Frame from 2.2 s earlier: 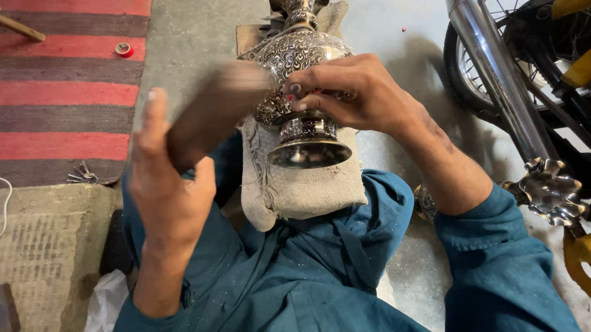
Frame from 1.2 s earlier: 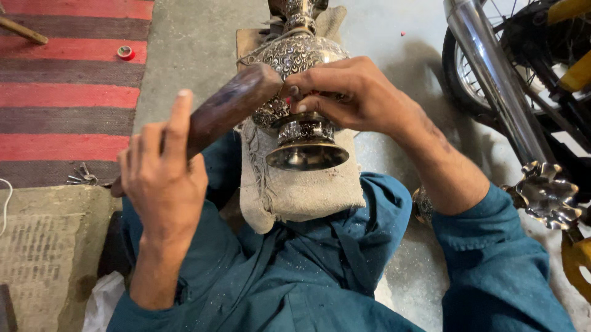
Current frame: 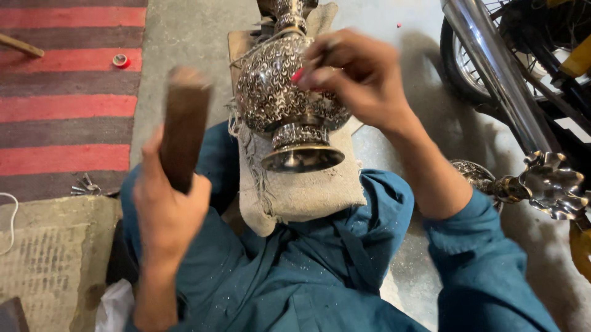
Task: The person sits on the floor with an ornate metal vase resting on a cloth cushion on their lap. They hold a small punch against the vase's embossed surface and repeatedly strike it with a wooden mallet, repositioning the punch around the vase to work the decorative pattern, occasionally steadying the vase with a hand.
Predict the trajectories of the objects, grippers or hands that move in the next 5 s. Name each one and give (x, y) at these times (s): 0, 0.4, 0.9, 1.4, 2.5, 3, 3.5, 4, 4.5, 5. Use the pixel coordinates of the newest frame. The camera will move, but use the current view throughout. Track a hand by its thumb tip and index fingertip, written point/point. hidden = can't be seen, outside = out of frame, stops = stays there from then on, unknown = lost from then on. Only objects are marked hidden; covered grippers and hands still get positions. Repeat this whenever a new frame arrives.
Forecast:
dark wooden mallet: (181, 152) (218, 200) (312, 198) outside hidden hidden hidden hidden hidden hidden
small metal punch: (320, 57) (402, 62) (582, 66) outside outside outside outside outside outside outside
left hand: (195, 172)/(170, 137) (277, 208)/(249, 180) (326, 239)/(295, 168) unknown
right hand: (314, 76)/(307, 58) (386, 81)/(388, 49) (546, 85)/(569, 49) outside outside outside outside outside outside outside

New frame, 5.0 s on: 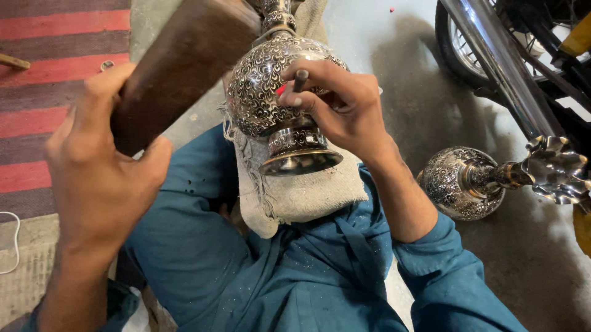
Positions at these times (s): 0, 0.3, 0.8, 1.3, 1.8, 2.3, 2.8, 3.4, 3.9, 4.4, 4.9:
dark wooden mallet: (164, 88) (156, 100) (136, 147) (204, 196) (208, 185) (214, 175) (157, 146) outside outside outside outside
small metal punch: (299, 83) (324, 70) (365, 48) (372, 105) (409, 101) (343, 6) outside outside outside outside outside
ornate engraved metal vase: (282, 83) (282, 83) (282, 83) (282, 83) (298, 79) outside stops
left hand: (154, 131)/(122, 80) (133, 119)/(129, 46) (153, 183)/(130, 151) (213, 205)/(195, 160) (266, 174)/(284, 137) (223, 186)/(202, 140) (191, 184)/(171, 151) outside outside outside outside
right hand: (294, 93)/(287, 73) (276, 92)/(269, 69) (355, 54)/(362, 34) (369, 108)/(377, 95) (406, 99)/(418, 90) (332, 20)/outside outside outside outside outside outside

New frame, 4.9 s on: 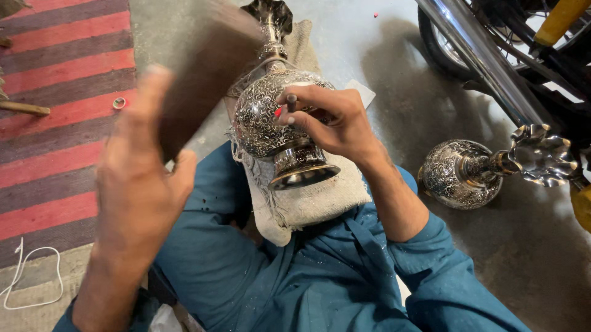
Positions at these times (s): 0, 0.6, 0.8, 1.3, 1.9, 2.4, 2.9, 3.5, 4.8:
dark wooden mallet: (189, 101) (190, 109) (179, 115) (170, 108) (134, 88) (157, 121) (181, 86) (187, 86) (145, 66)
small metal punch: (291, 105) (283, 100) (281, 100) (272, 95) (263, 94) (257, 82) (280, 84) (282, 79) (258, 77)
left hand: (177, 151)/(175, 85) (171, 132)/(160, 73) (165, 134)/(162, 78) (160, 125)/(153, 71) (154, 127)/(136, 64) (173, 155)/(146, 120) (187, 131)/(158, 63) (177, 115)/(178, 45) (152, 115)/(143, 51)
right hand: (292, 115)/(284, 98) (282, 111)/(275, 97) (279, 110)/(271, 95) (272, 110)/(263, 95) (263, 106)/(252, 88) (255, 98)/(248, 76) (279, 96)/(271, 76) (281, 89)/(273, 72) (258, 90)/(245, 68)

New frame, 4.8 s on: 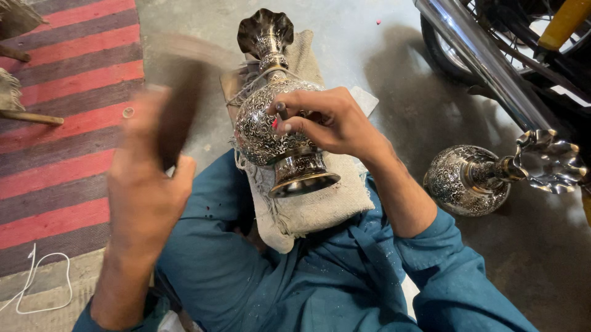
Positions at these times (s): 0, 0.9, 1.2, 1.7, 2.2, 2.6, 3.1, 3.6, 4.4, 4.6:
dark wooden mallet: (177, 115) (191, 100) (197, 120) (189, 112) (148, 114) (189, 158) (263, 253) (272, 234) stops
small metal punch: (283, 113) (292, 103) (292, 105) (291, 103) (293, 106) (357, 71) (364, 122) hidden hidden hidden
ornate engraved metal vase: (280, 117) (280, 117) (280, 117) (280, 117) (280, 117) (280, 117) (280, 117) (292, 110) (261, 110) (261, 110)
left hand: (179, 155)/(174, 98) (195, 151)/(178, 85) (190, 143)/(188, 77) (184, 132)/(173, 64) (186, 152)/(145, 105) (193, 186)/(173, 137) (274, 267)/(255, 237) (279, 190)/(285, 157) (208, 150)/(207, 130) (190, 89)/(191, 77)
right hand: (282, 125)/(270, 105) (291, 115)/(284, 98) (290, 119)/(283, 100) (290, 119)/(280, 98) (290, 123)/(282, 101) (348, 78)/(344, 62) (362, 118)/(359, 118) (332, 141)/(334, 133) (327, 134)/(328, 129) (337, 126)/(333, 127)

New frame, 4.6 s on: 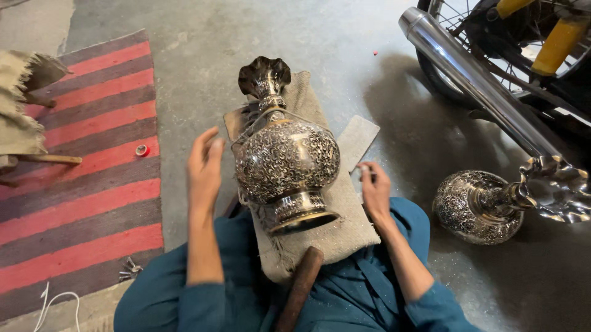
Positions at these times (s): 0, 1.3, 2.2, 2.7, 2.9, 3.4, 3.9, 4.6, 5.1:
ornate engraved metal vase: (286, 159) (291, 162) (292, 150) (289, 144) (286, 143) (275, 141) (273, 138) (263, 145) (268, 154)
thin grey cord loop: (261, 114) hidden (323, 187) (335, 165) (320, 173) (311, 174) (304, 174) (286, 181) (275, 196)
left hand: (219, 143)/(219, 131) (285, 240)/(278, 213) (281, 218)/(309, 194) (276, 209)/(298, 187) (273, 209)/(295, 185) (265, 204)/(285, 180) (262, 200)/(281, 176) (259, 204)/(270, 188) (263, 218)/(277, 196)
right hand: (363, 168)/(358, 168) (341, 217)/(336, 206) (336, 201)/(339, 177) (345, 140)/(344, 139) (331, 138)/(326, 131) (299, 168)/(296, 165) (283, 165)/(282, 164) (315, 161)/(318, 160) (353, 180)/(347, 170)

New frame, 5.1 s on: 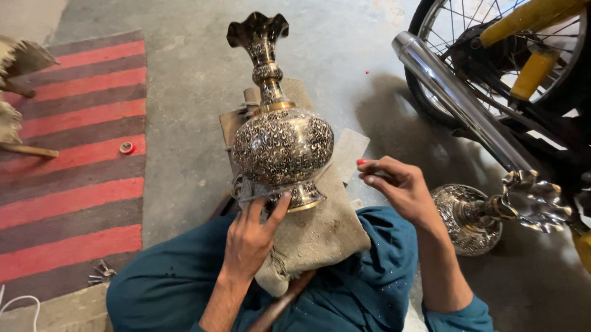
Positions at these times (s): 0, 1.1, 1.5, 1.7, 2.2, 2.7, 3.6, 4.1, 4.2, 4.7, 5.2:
dark wooden mallet: (280, 306) (214, 298) (207, 263) (200, 238) (224, 187) (232, 185) (239, 175) (233, 181) (213, 191) (246, 181) (254, 184)
small metal punch: (380, 174) (326, 157) (293, 170) (293, 171) (307, 176) (312, 178) (322, 182) (322, 190) (321, 191) (328, 191) (332, 193)
ornate engraved metal vase: (282, 143) (277, 163) stops
left hand: (266, 220)/(286, 193) (209, 322)/(194, 308) (224, 280)/(205, 263) (215, 264)/(193, 235) (196, 227)/(200, 180) (203, 195)/(234, 169) (210, 199)/(224, 169) (212, 213)/(226, 182) (202, 199)/(226, 174) (232, 221)/(235, 181) (232, 210)/(249, 179)
right hand: (369, 180)/(362, 170) (317, 167)/(320, 146) (286, 176)/(283, 160) (287, 175)/(286, 163) (296, 181)/(299, 166) (306, 180)/(308, 175) (315, 186)/(314, 178) (318, 197)/(315, 188) (318, 196)/(314, 189) (325, 194)/(324, 182) (326, 200)/(327, 191)

